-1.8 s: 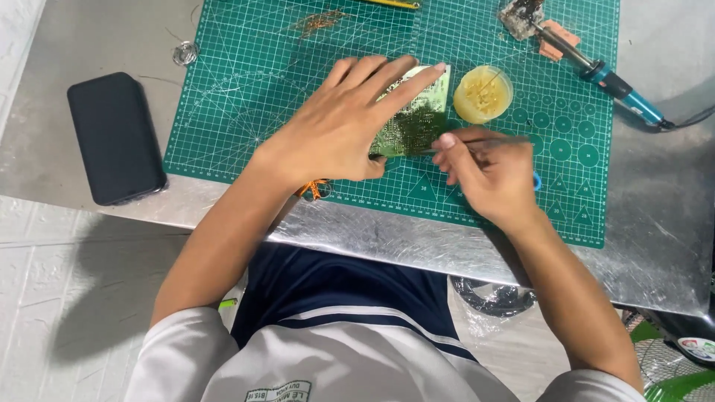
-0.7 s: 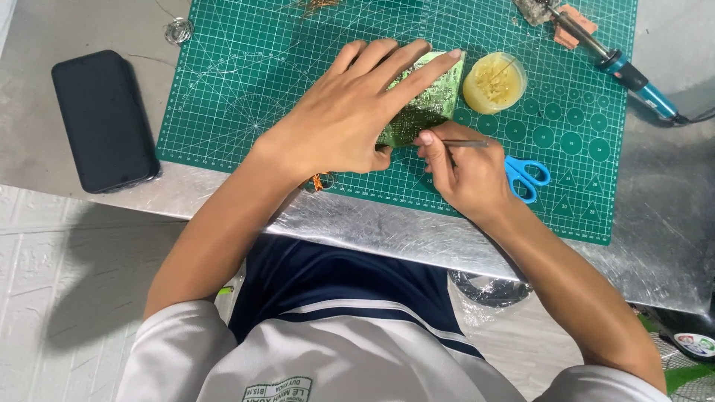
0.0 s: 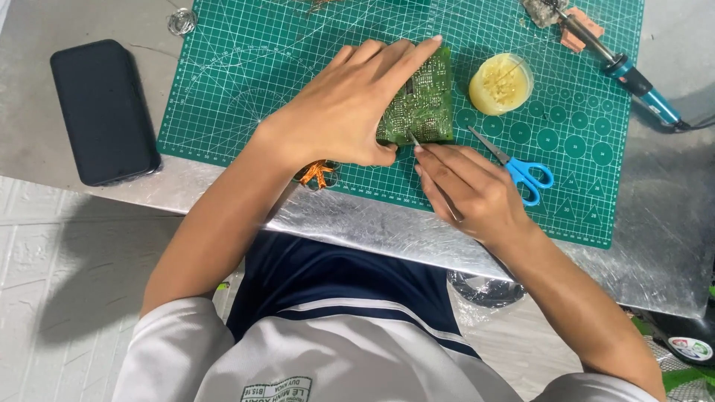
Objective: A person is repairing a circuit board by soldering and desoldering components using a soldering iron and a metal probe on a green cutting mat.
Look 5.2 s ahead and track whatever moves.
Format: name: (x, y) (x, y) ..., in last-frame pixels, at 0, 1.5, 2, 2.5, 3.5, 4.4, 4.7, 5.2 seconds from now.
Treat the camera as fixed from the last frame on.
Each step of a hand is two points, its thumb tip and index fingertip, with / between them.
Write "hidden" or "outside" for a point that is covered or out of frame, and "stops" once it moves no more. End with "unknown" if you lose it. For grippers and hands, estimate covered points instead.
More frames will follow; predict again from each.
small green circuit board: (413, 97) (413, 95) (412, 96) (413, 96) (413, 96) (391, 115) stops
metal tweezers: (436, 179) (434, 184) (432, 182) (433, 179) (434, 176) (466, 189) (459, 181) (472, 183)
left hand: (395, 160)/(435, 41) (394, 158)/(430, 40) (395, 159)/(431, 40) (396, 158)/(431, 42) (395, 158)/(434, 44) (208, 57)/outside (130, 96)/(35, 31) (136, 92)/(48, 16)
right hand: (419, 171)/(416, 157) (417, 164)/(413, 150) (416, 164)/(413, 149) (417, 162)/(415, 150) (421, 162)/(414, 147) (442, 163)/(435, 158) (435, 158)/(430, 153) (444, 161)/(439, 155)

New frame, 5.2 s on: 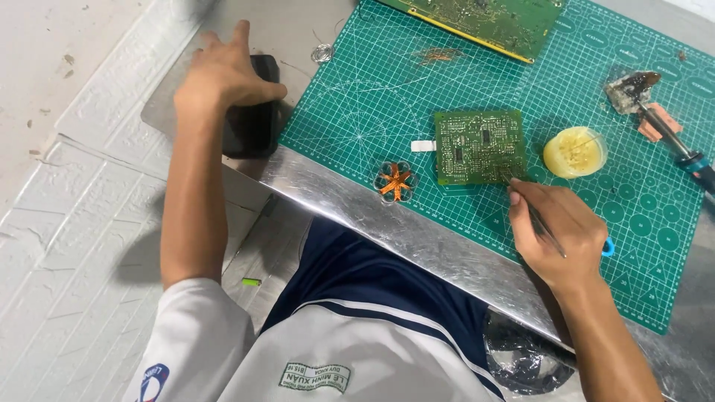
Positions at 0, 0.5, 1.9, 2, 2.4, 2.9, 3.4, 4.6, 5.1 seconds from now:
small green circuit board: (479, 147) (479, 147) (479, 147) (479, 147) (479, 147) (493, 145) (496, 142) stops
metal tweezers: (538, 218) (536, 214) (541, 216) (548, 216) (560, 209) (556, 204) (527, 209) stops
left hand: (283, 91)/(247, 31) (289, 91)/(255, 54) (295, 98)/(264, 67) (295, 103)/(273, 72) (447, 180)/(463, 87) (471, 189)/(501, 98) (470, 188)/(502, 97) (472, 187)/(507, 104) (475, 186)/(512, 107)
right hand: (517, 193)/(512, 189) (515, 194)/(511, 188) (519, 193)/(515, 189) (530, 192)/(521, 188) (534, 185)/(536, 181) (535, 186)/(529, 186) (507, 194)/(504, 186) (515, 194)/(521, 182) (509, 194)/(505, 187)

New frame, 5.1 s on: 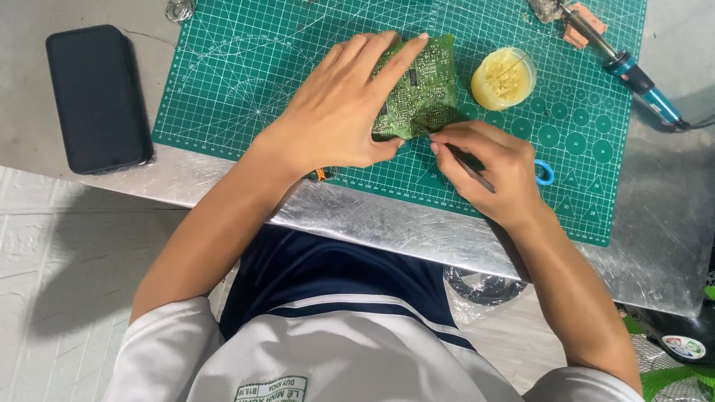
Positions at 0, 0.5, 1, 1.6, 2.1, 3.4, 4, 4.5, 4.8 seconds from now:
small green circuit board: (416, 88) (418, 86) (443, 100) (444, 121) (438, 118) (439, 133) (438, 127) (438, 139) (443, 123)
metal tweezers: (460, 160) (505, 156) (491, 172) (518, 164) (493, 188) (498, 188) (508, 170) (522, 178) (518, 186)
left hand: (402, 142)/(421, 39) (413, 132)/(409, 16) (412, 104)/(449, 55) (411, 132)/(446, 56) (410, 132)/(438, 40) (407, 152)/(429, 44) (408, 143)/(430, 40) (409, 170)/(435, 46) (409, 158)/(428, 30)
right hand: (437, 147)/(432, 139) (472, 146)/(483, 135) (475, 169)/(483, 150) (486, 154)/(486, 154) (467, 188)/(465, 180) (481, 187)/(474, 186) (480, 168)/(481, 158) (487, 182)/(482, 171) (480, 184)/(474, 180)

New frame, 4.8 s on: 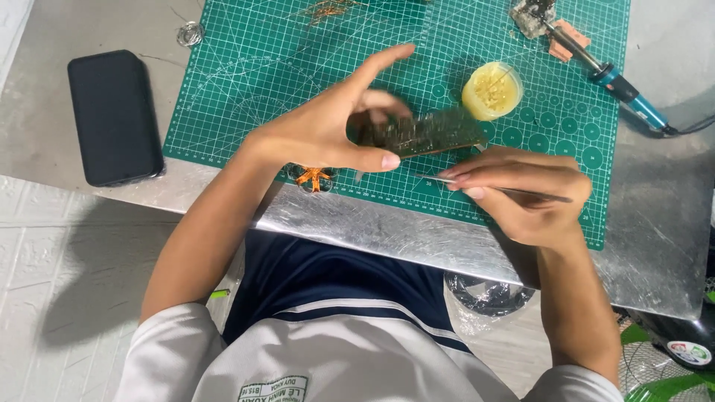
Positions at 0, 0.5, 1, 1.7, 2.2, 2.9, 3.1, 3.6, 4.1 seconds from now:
small green circuit board: (425, 133) (410, 100) (415, 101) (414, 102) (412, 101) stops
metal tweezers: (497, 189) (479, 155) (457, 162) (451, 163) (451, 166) stops
left hand: (395, 166)/(409, 50) (388, 149)/(428, 64) (386, 147)/(435, 75) (389, 147)/(436, 72) (388, 148)/(431, 67) stops
right hand: (462, 188)/(457, 184) (451, 150)/(445, 151) (431, 154)/(418, 149) (430, 157)/(418, 154) stops

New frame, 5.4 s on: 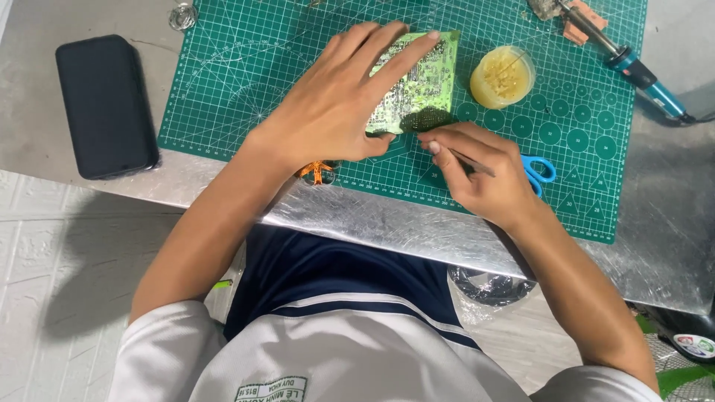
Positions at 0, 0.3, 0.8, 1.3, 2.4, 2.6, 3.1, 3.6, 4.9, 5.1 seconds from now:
metal tweezers: (458, 155) (460, 157) (458, 155) (464, 157) (459, 160) (433, 169) stops
thin wooden flux stick: (509, 66) (509, 66) (509, 66) (509, 66) (509, 66) (509, 66) (523, 64) (543, 48) (517, 66) (559, 52)
left hand: (393, 139)/(430, 38) (394, 140)/(427, 39) (393, 138)/(426, 39) (395, 140)/(434, 42) (395, 141)/(431, 41) (396, 136)/(409, 22) (398, 132)/(407, 12) (398, 133)/(416, 22) (393, 129)/(417, 24) (393, 130)/(411, 18)
right hand: (433, 147)/(423, 138) (435, 145)/(425, 132) (434, 144)/(424, 132) (440, 143)/(429, 137) (431, 147)/(424, 135) (426, 165)/(419, 163) (528, 87)/(530, 66) (572, 41)/(572, 40) (539, 57)/(530, 64) (600, 43)/(588, 45)

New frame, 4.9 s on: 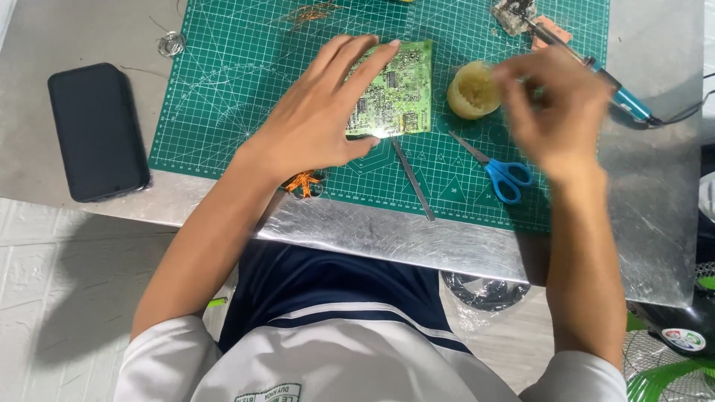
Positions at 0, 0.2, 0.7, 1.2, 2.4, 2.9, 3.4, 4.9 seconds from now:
teal-handled soldering iron: (601, 78) (601, 78) (601, 78) (616, 66) (621, 35) (612, 41) (618, 37) (626, 44)
thin wooden flux stick: (487, 80) (526, 66) hidden hidden hidden hidden hidden hidden
left hand: (376, 142)/(392, 45) (376, 143)/(386, 40) (374, 143)/(370, 35) (372, 148)/(367, 36) stops
right hand: (506, 71)/(498, 78) (562, 57)/(552, 59) (636, 104)/(646, 70) (625, 92)/(631, 81) (613, 67)/(623, 55) (607, 73)/(614, 58) (611, 70)/(617, 61) (637, 65)/(634, 58)

